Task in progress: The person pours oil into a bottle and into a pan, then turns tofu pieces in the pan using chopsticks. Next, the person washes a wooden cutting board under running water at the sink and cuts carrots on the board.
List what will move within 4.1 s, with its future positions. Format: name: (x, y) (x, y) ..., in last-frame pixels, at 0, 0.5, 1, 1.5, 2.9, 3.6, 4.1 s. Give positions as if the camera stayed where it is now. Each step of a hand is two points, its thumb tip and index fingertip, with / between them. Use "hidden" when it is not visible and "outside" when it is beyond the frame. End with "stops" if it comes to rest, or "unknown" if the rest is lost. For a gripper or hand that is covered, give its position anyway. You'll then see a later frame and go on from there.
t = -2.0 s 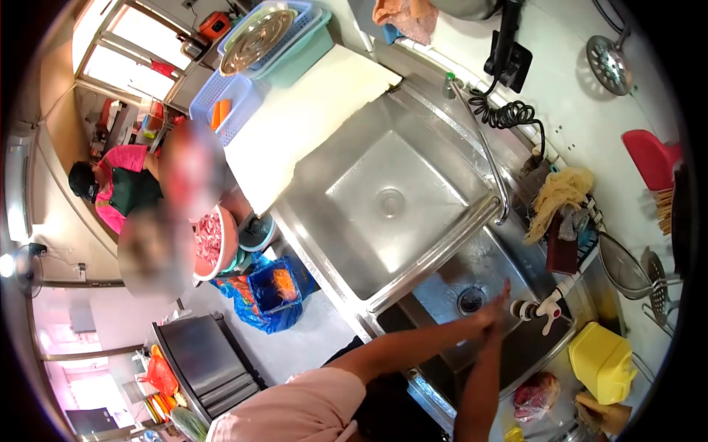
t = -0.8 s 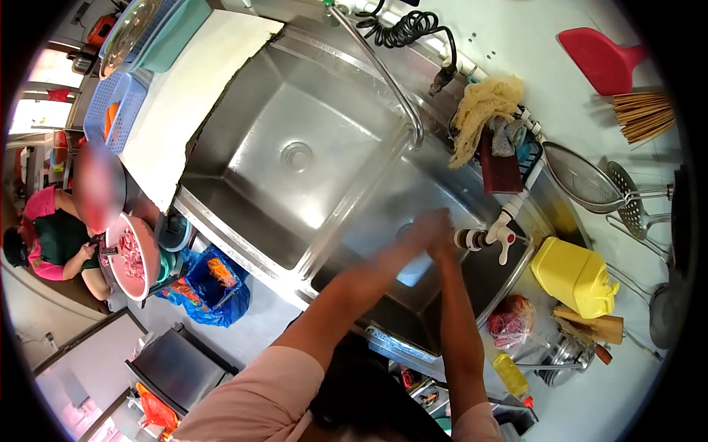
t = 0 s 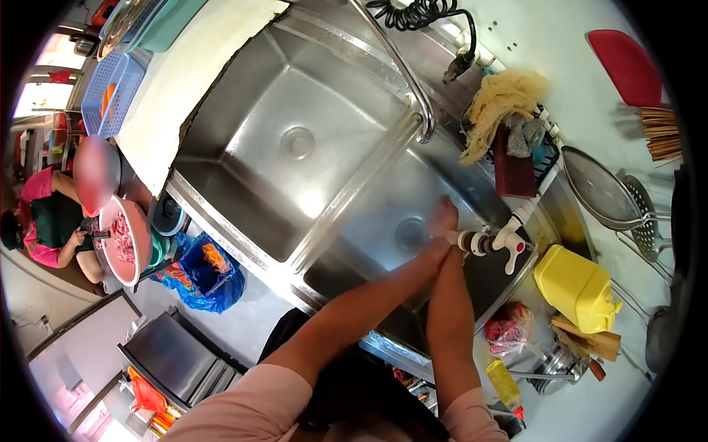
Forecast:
white tap handle with red dot: (513, 244) (513, 244) (513, 244) (513, 244) (513, 244) (513, 244) (497, 266)
left hand: (459, 225)/(464, 231) (448, 199)/(449, 199) (446, 223)/(443, 224) (443, 209)/(446, 220) (445, 240)/(448, 224) (430, 223)/(426, 217) (439, 253)/(431, 249)
right hand: (446, 193)/(441, 196) (440, 234)/(441, 228) (417, 219)/(415, 213) (445, 238)/(446, 223) (428, 241)/(418, 233) (445, 274)/(454, 262) (508, 284)/(508, 279)

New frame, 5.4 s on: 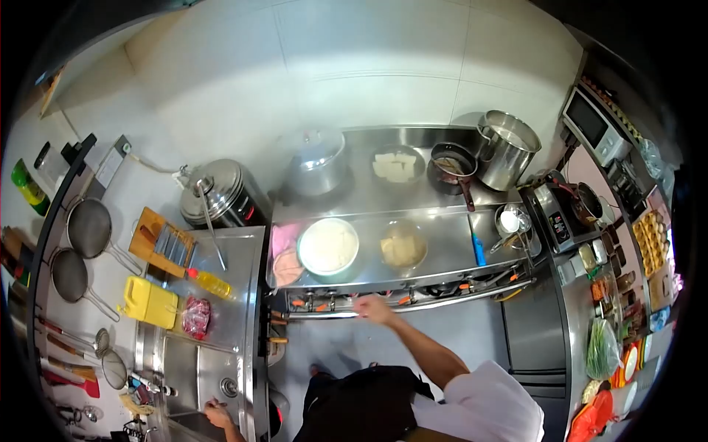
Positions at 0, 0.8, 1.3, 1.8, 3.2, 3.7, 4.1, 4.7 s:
wooden chopsticks: (448, 169) hidden hidden (467, 149) (414, 142) (419, 146) (430, 148) (427, 152)
left hand: (209, 398)/(213, 402) (344, 337)/(332, 328) (376, 333)/(370, 339) (376, 322)/(366, 325) (383, 359)/(378, 364) (380, 350)/(372, 354) (382, 352)/(374, 355) (384, 354)/(376, 358)
right hand: (353, 314)/(350, 312) (495, 200)/(493, 198) (453, 166)/(446, 161) (458, 157)/(457, 155) (413, 147)/(412, 147) (414, 145)/(416, 147) (428, 147)/(426, 151) (428, 149)/(425, 153)

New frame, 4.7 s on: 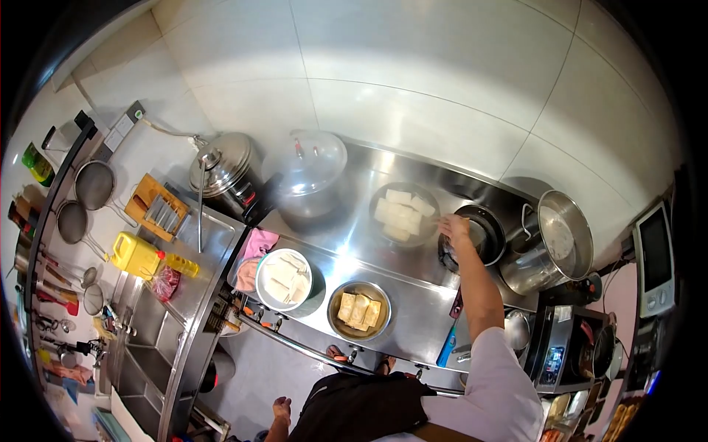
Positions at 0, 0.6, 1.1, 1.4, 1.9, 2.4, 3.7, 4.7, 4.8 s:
wooden chopsticks: (437, 222) (440, 215) (429, 213) (424, 211) (430, 218) (428, 222) (417, 209) (409, 206) (409, 208)
right hand: (447, 212)/(444, 214) (447, 210)/(446, 210) (440, 205)/(436, 207) (428, 204)/(428, 205) (434, 210)/(433, 211) (435, 209)/(433, 213) (418, 201)/(419, 203) (411, 198)/(411, 201) (410, 199)/(410, 201)

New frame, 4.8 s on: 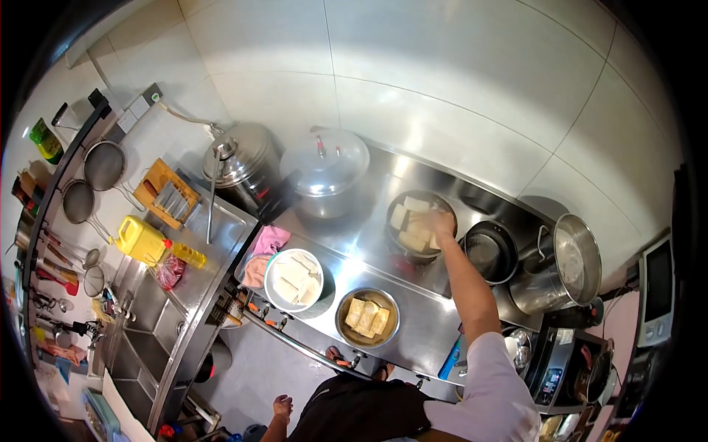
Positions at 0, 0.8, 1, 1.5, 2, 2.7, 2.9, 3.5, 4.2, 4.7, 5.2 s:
wooden chopsticks: (428, 219) (424, 216) (433, 219) (456, 211) (458, 211) (457, 213) (457, 209) (457, 209) (453, 209) (463, 213) (460, 209)
right hand: (430, 210)/(429, 212) (424, 207)/(423, 208) (433, 207)/(432, 209) (463, 201)/(463, 205) (464, 198)/(463, 202) (463, 201)/(463, 203) (463, 198)/(463, 200) (463, 198)/(462, 201) (453, 201)/(452, 204) (468, 203)/(466, 206) (465, 198)/(465, 200)

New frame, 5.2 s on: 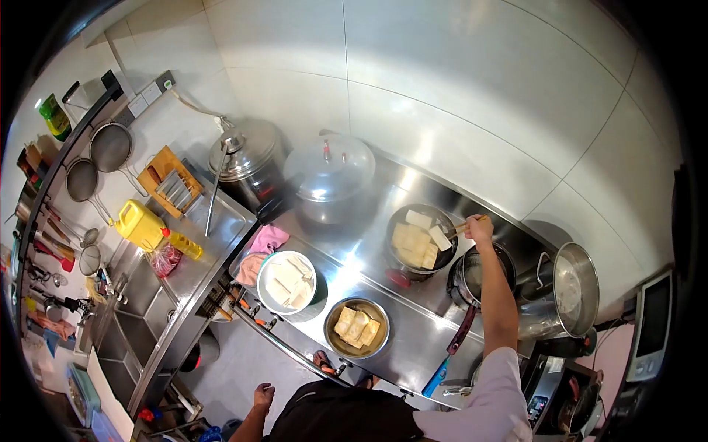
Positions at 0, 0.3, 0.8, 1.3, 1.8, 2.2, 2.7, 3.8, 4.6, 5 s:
wooden chopsticks: (462, 228) (463, 230) (456, 229) (449, 232) (452, 236) (449, 222) (437, 208) (432, 207) (428, 221) (432, 216)
left hand: (274, 388)/(270, 383) (273, 396)/(268, 392) (274, 390)/(270, 387) (277, 394)/(273, 390) (279, 394)/(275, 390) (277, 395)/(274, 391) (273, 403)/(268, 400) (276, 409)/(271, 407) (278, 408)/(274, 405) (279, 400)/(275, 397)
right hand: (469, 217)/(468, 219) (472, 221)/(470, 222) (460, 218)/(458, 221) (449, 227)/(449, 231) (454, 231)/(456, 232) (450, 216)/(450, 217) (441, 195)/(440, 199) (434, 195)/(435, 201) (429, 217)/(431, 217) (431, 214)/(432, 213)

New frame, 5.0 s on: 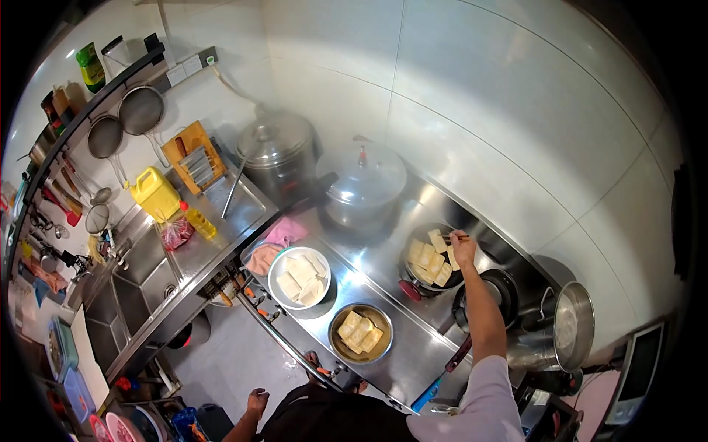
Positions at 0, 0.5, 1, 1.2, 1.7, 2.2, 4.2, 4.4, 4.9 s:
wooden chopsticks: (452, 236) (461, 249) (456, 262) (441, 272) (462, 274) (467, 265) hidden hidden hidden
rectangular tofu piece: (437, 241) (448, 252) (452, 252) (452, 252) (452, 252) (452, 252) hidden hidden hidden
left hand: (268, 393)/(264, 389) (269, 396)/(265, 392) (269, 391)/(265, 387) (270, 394)/(266, 389) (271, 397)/(266, 393) (269, 396)/(265, 391) outside outside (170, 416)/(172, 417)
right hand: (452, 234)/(452, 234) (464, 246)/(465, 246) (455, 259)/(454, 260) (445, 267)/(444, 267) (468, 269)/(466, 270) (471, 261)/(471, 261) (194, 372)/(198, 369) (173, 343)/(183, 348) (140, 194)/(143, 194)

